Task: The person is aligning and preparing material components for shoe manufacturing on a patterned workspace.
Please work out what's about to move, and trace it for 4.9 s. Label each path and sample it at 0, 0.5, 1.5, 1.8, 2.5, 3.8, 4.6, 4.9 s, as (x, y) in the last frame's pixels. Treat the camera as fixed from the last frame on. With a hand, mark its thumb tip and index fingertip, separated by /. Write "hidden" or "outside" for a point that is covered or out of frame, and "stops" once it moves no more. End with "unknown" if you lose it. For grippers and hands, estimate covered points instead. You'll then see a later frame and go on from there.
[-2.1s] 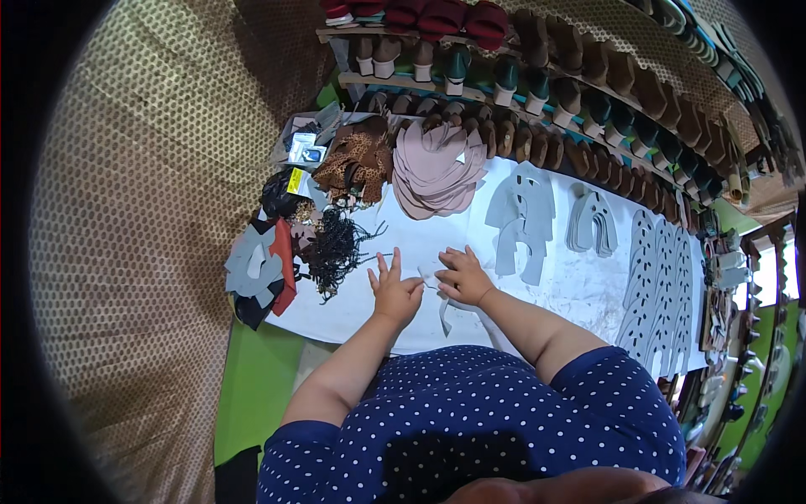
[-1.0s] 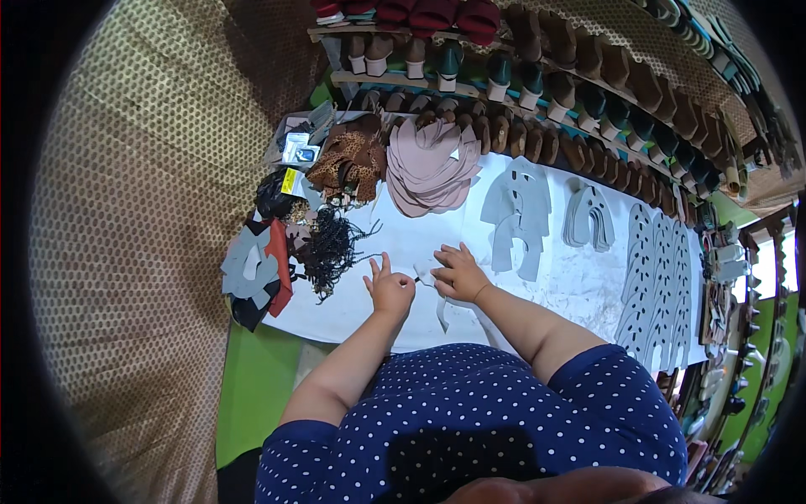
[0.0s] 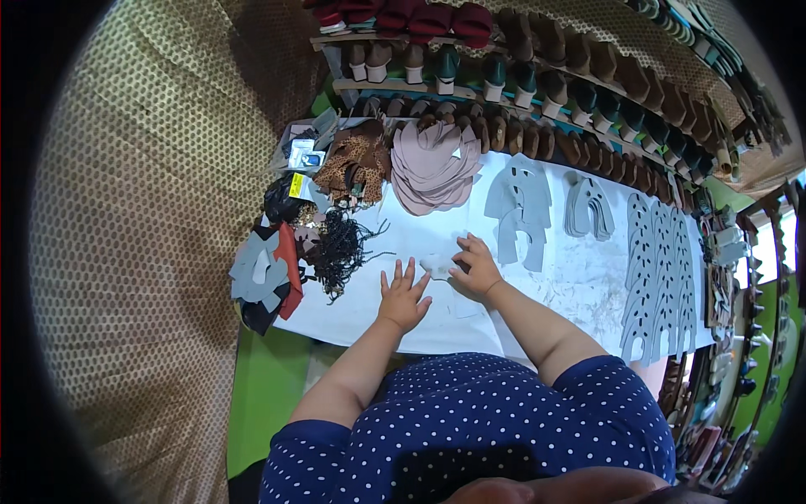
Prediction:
grey U-shaped shoe upper: (440, 268) (441, 274) (431, 281) (431, 281) (425, 280) (429, 280) (439, 292) (434, 296)
short black strip: hidden hidden hidden (315, 274) (428, 293) (432, 293) (432, 311) (440, 298)
left hand: (429, 301)/(429, 275) (428, 299)/(408, 261) (329, 282)/(318, 264) (315, 279)/(315, 274) (423, 300)/(420, 296) (419, 301)/(414, 286) (422, 310)/(431, 299) (422, 302)/(427, 295)
right hand: (452, 273)/(455, 262) (456, 296)/(459, 292) (464, 329)/(459, 308) (465, 328)/(459, 307) (432, 304)/(431, 286) (434, 312)/(434, 298) (436, 317)/(435, 300) (434, 319)/(434, 307)

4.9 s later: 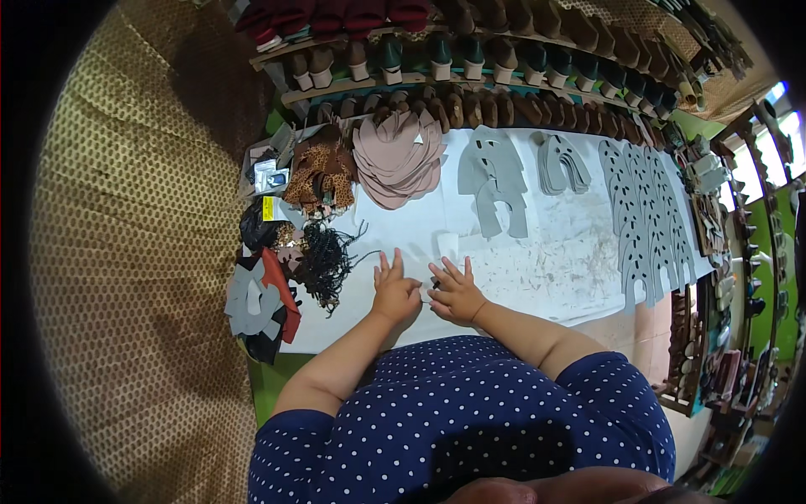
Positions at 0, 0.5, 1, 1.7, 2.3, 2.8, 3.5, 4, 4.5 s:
grey U-shaped shoe upper: (428, 285) (430, 283) (428, 285) (426, 286) (429, 282) (427, 279) (422, 273) stops
left hand: (418, 293)/(421, 285) (418, 285)/(418, 286) (416, 283)/(416, 284) (412, 277)/(412, 277) (426, 302)/(420, 291) (418, 286)/(410, 283) (406, 289)/(413, 265) (417, 297)/(412, 265) unknown
right hand: (433, 307)/(431, 295) (433, 305)/(432, 296) (434, 304)/(431, 294) (436, 302)/(431, 294) (438, 298)/(433, 274) (438, 294)/(438, 265) (437, 293)/(436, 265) (445, 243)/(448, 214) (427, 283)/(424, 250)

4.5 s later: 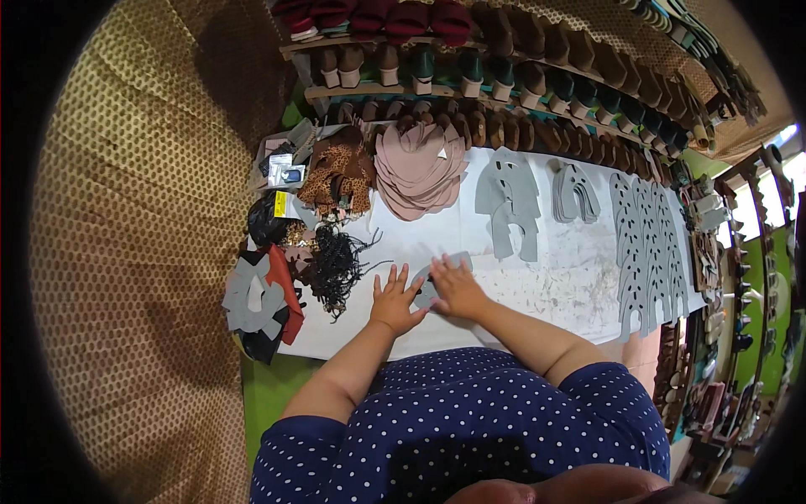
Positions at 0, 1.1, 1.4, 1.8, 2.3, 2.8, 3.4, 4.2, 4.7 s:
grey U-shaped shoe upper: (426, 287) (433, 278) (434, 277) (434, 278) (436, 276) (435, 277) (435, 274) (444, 288) (538, 291)
right hand: (435, 297)/(436, 264) (427, 307)/(436, 267) (433, 311)/(443, 275) (430, 312)/(444, 285) (427, 295)/(442, 264) (435, 316)/(447, 284) (426, 302)/(441, 278) (447, 279)/(443, 273) (551, 290)/(545, 280)

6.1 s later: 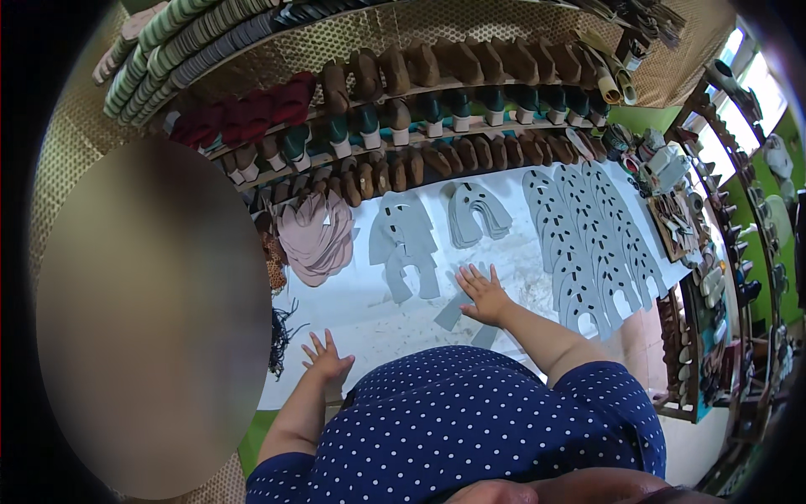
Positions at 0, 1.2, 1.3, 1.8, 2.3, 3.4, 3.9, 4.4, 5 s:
grey U-shaped shoe upper: (469, 306) (468, 307) (468, 307) (469, 305) (480, 298) (470, 199) stops

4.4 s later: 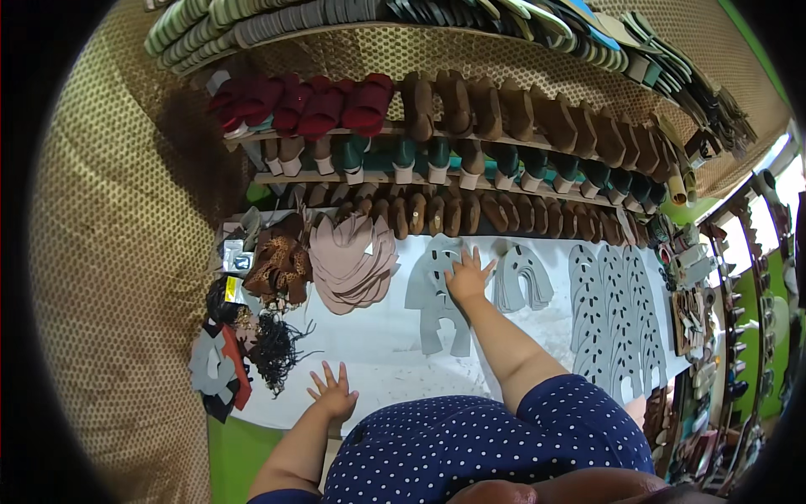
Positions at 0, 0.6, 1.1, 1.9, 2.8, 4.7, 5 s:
grey U-shaped shoe upper: (443, 312) (443, 312) (434, 287) (396, 393) (346, 368) (335, 385) (335, 383)
right hand: (448, 275)/(455, 262) (455, 271)/(460, 253) (434, 283)/(433, 277) (409, 402)/(408, 396) (461, 416)/(465, 406) (374, 404)/(377, 392) (355, 407)/(357, 397)

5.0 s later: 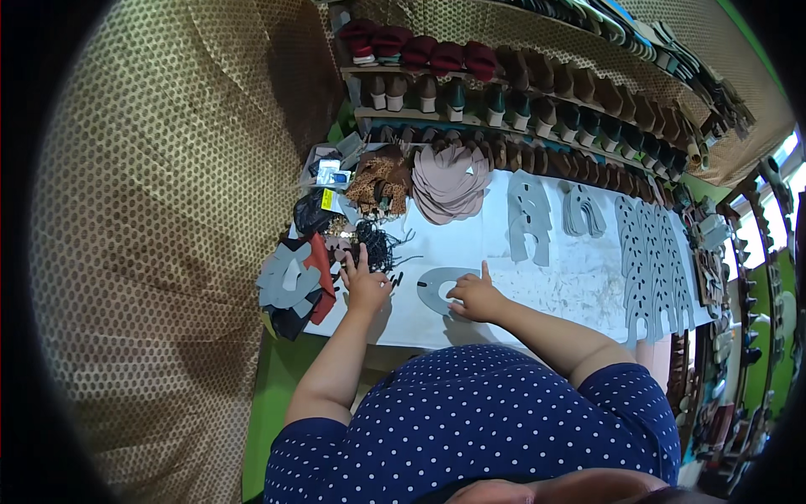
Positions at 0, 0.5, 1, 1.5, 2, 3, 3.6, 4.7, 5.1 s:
short black strip: (394, 280) (425, 289) (438, 283) (438, 282) (441, 279) hidden hidden hidden hidden
left hand: (387, 285)/(386, 283) (423, 292)/(415, 297) (433, 322)/(430, 296) (432, 321)/(426, 294) (426, 306)/(417, 290) (434, 284)/(430, 289) stops
right hand: (452, 308)/(452, 301) (424, 291)/(424, 294) (441, 281)/(442, 281) (443, 283)/(442, 279) (449, 304)/(440, 284) (447, 304)/(439, 286) (453, 294)/(445, 278) (449, 296)/(437, 283) (448, 299)/(436, 280)

